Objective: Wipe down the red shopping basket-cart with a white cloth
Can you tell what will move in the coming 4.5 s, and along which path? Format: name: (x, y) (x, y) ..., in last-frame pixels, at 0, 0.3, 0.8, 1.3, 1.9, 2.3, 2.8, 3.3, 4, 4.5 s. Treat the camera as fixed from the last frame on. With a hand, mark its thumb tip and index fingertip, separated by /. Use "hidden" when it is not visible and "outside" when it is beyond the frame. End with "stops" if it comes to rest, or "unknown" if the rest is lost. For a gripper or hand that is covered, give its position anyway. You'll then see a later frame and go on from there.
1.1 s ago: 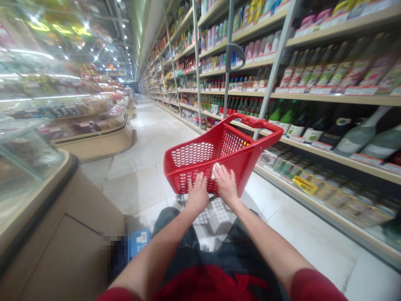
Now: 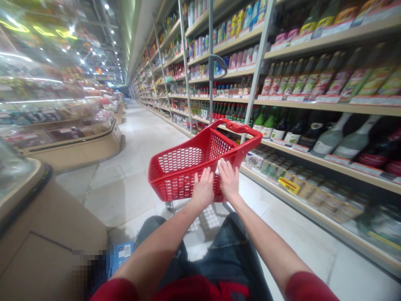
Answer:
white cloth: (219, 166) (225, 163) (235, 158) (249, 144) (231, 148) (214, 155) (198, 163) (180, 171) (192, 166) (184, 171)
left hand: (211, 190)/(213, 173) (217, 186)/(220, 170) (229, 180)/(232, 165) (230, 179)/(233, 163) (187, 186)/(184, 172) (179, 190)/(177, 176) (172, 193)/(169, 178) (170, 194)/(166, 179) (164, 197)/(159, 180) (166, 199)/(162, 183)
right hand: (222, 176)/(218, 165) (224, 176)/(220, 167) (234, 169)/(231, 159) (248, 158)/(245, 146) (230, 154)/(226, 147) (215, 163)/(211, 157) (200, 169)/(197, 164) (185, 177)/(180, 170) (194, 173)/(188, 166) (190, 178)/(183, 170)

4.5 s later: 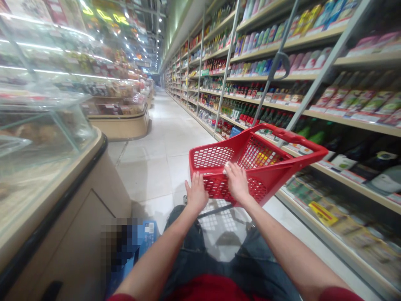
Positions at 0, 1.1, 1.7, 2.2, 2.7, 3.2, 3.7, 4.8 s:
white cloth: (226, 168) (227, 169) (216, 167) (221, 166) (232, 164) (239, 161) (258, 157) (253, 148)
left hand: (204, 191)/(202, 175) (209, 192)/(205, 176) (207, 189)/(203, 173) (207, 189)/(203, 173) (207, 187)/(207, 171) (227, 184)/(226, 168) (220, 180)/(225, 168) (244, 161)/(247, 148)
right hand: (232, 177)/(224, 167) (228, 175)/(223, 167) (216, 175)/(213, 166) (221, 174)/(218, 166) (233, 172)/(228, 166) (239, 171)/(234, 164) (258, 164)/(253, 158) (246, 160)/(242, 150)

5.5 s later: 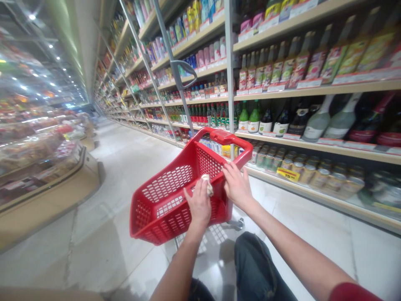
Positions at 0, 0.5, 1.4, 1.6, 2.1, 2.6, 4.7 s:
white cloth: (207, 183) (193, 193) (190, 196) (164, 208) (184, 202) (184, 203) (182, 226)
left hand: (205, 192)/(208, 179) (191, 202)/(194, 190) (185, 209)/(190, 197) (164, 219)/(166, 206) (182, 210)/(181, 197) (180, 215)/(183, 200) (178, 239)/(181, 221)
right hand: (227, 181)/(220, 170) (223, 192)/(215, 178) (211, 196)/(204, 183) (210, 197)/(203, 184) (212, 199)/(205, 184) (211, 200)/(204, 186) unknown

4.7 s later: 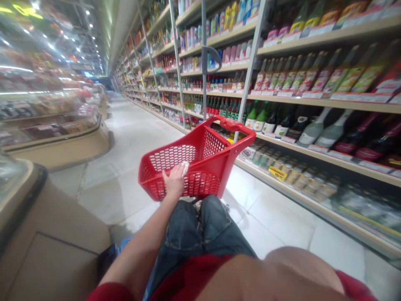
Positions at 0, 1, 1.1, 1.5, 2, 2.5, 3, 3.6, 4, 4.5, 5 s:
white cloth: (185, 168) (186, 167) (188, 164) (172, 168) (171, 168) (174, 167) (179, 166) (185, 166) (165, 170) (162, 172) (160, 173)
left hand: (180, 175)/(185, 165) (184, 172)/(188, 164) (187, 171)/(190, 163) (171, 174)/(175, 165) (170, 175)/(175, 165) (173, 173)/(178, 164) (178, 173)/(182, 163) (181, 171)/(185, 162) (163, 177)/(165, 166) (162, 179)/(161, 167) (160, 179)/(161, 168)

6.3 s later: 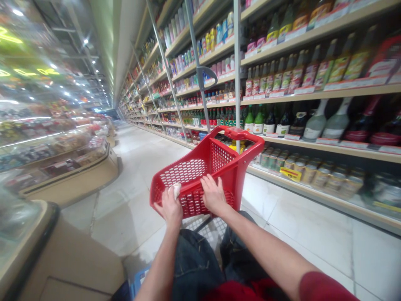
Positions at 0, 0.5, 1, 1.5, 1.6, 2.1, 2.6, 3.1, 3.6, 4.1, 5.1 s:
white cloth: (177, 190) (168, 194) (176, 193) (180, 190) (175, 191) (187, 188) (188, 187) (189, 186) (203, 179) (212, 172) (240, 163)
left hand: (175, 197)/(174, 186) (166, 203)/(167, 191) (171, 204)/(173, 191) (181, 196)/(179, 187) (176, 198)/(173, 190) (182, 197)/(184, 187) (190, 192)/(188, 182) (184, 203)/(176, 191) (184, 201)/(176, 190) (185, 201)/(177, 189) (222, 199)/(220, 182)
right hand: (204, 193)/(200, 179) (206, 195)/(201, 180) (207, 194)/(201, 182) (208, 194)/(201, 182) (208, 194)/(201, 182) (208, 194)/(201, 182) (193, 193)/(188, 184) (195, 189)/(190, 186) (211, 183)/(203, 178) (220, 177)/(211, 171) (246, 173)/(239, 167)

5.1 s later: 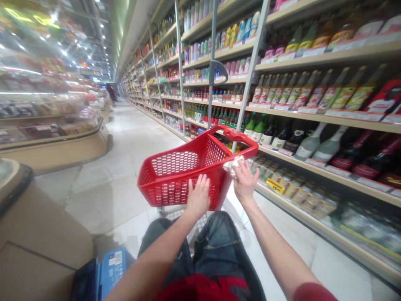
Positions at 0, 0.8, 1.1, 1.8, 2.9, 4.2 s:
white cloth: (232, 166) (204, 185) (189, 175) (177, 182) (163, 202) (161, 186)
left hand: (208, 196)/(209, 180) (193, 199)/(192, 183) (183, 199)/(181, 182) (166, 203)/(165, 187) (166, 205)/(169, 202) (147, 212)/(147, 196)
right hand: (236, 177)/(231, 170) (206, 191)/(199, 188) (193, 183)/(186, 180) (180, 190)/(172, 188) (166, 203)/(158, 200) (160, 199)/(155, 196)

